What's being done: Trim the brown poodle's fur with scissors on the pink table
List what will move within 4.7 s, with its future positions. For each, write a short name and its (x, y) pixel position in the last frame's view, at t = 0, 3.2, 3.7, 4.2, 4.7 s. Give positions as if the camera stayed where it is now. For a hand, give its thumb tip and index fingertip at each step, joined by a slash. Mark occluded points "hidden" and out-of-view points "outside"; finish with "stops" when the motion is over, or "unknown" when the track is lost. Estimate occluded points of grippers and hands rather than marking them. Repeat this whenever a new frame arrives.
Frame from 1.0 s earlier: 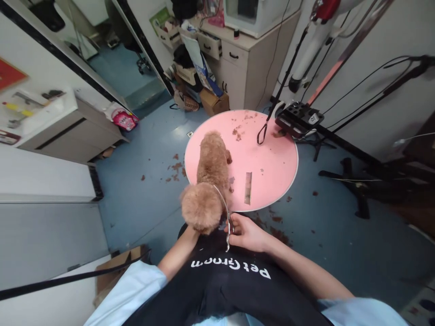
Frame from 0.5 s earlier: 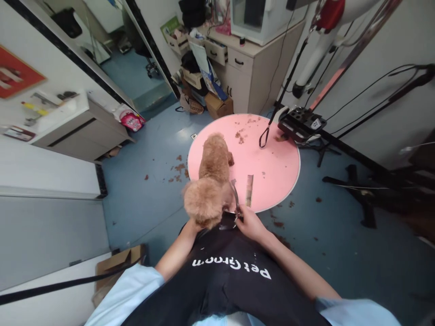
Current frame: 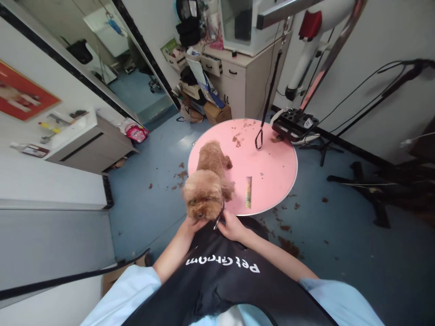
curved silver grooming scissors: (220, 215) (228, 189) (228, 182) (234, 178) (234, 159)
metal grooming comb: (249, 192) (197, 182) (205, 179) (207, 164) (223, 168)
brown poodle: (208, 181) (207, 182) (205, 188) (204, 195) (209, 192)
left hand: (205, 198)/(212, 193) (210, 201)/(214, 202) (214, 217)/(219, 216) (215, 223)/(219, 225) (222, 221)/(224, 225)
right hand: (216, 223)/(215, 215) (215, 189)/(223, 194) (217, 184)/(231, 190) (222, 177)/(232, 180) (223, 174)/(234, 176)

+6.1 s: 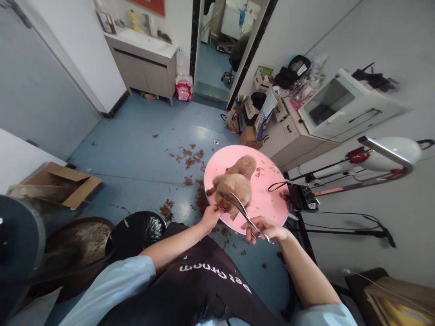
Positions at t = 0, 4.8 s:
left hand: (227, 207)/(226, 213) (234, 198)/(236, 198)

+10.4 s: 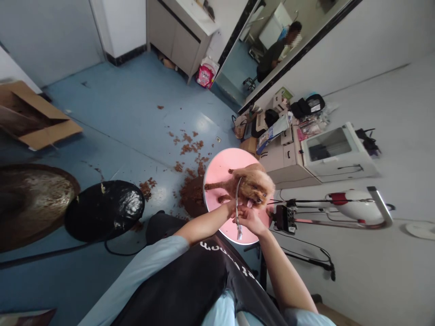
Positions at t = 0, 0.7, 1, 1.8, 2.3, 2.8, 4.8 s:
curved silver grooming scissors: (237, 208) (229, 228) (238, 226) (235, 209) (231, 203) (230, 196) (245, 214)
brown poodle: hidden (246, 185) (249, 187) (257, 193) (258, 194) (260, 196) (262, 199)
right hand: (233, 222)/(233, 215) (234, 242)/(235, 241) (231, 227)/(230, 233) (222, 210)/(226, 206) (220, 205)/(224, 200) (225, 192)/(226, 192) (251, 219)/(244, 215)

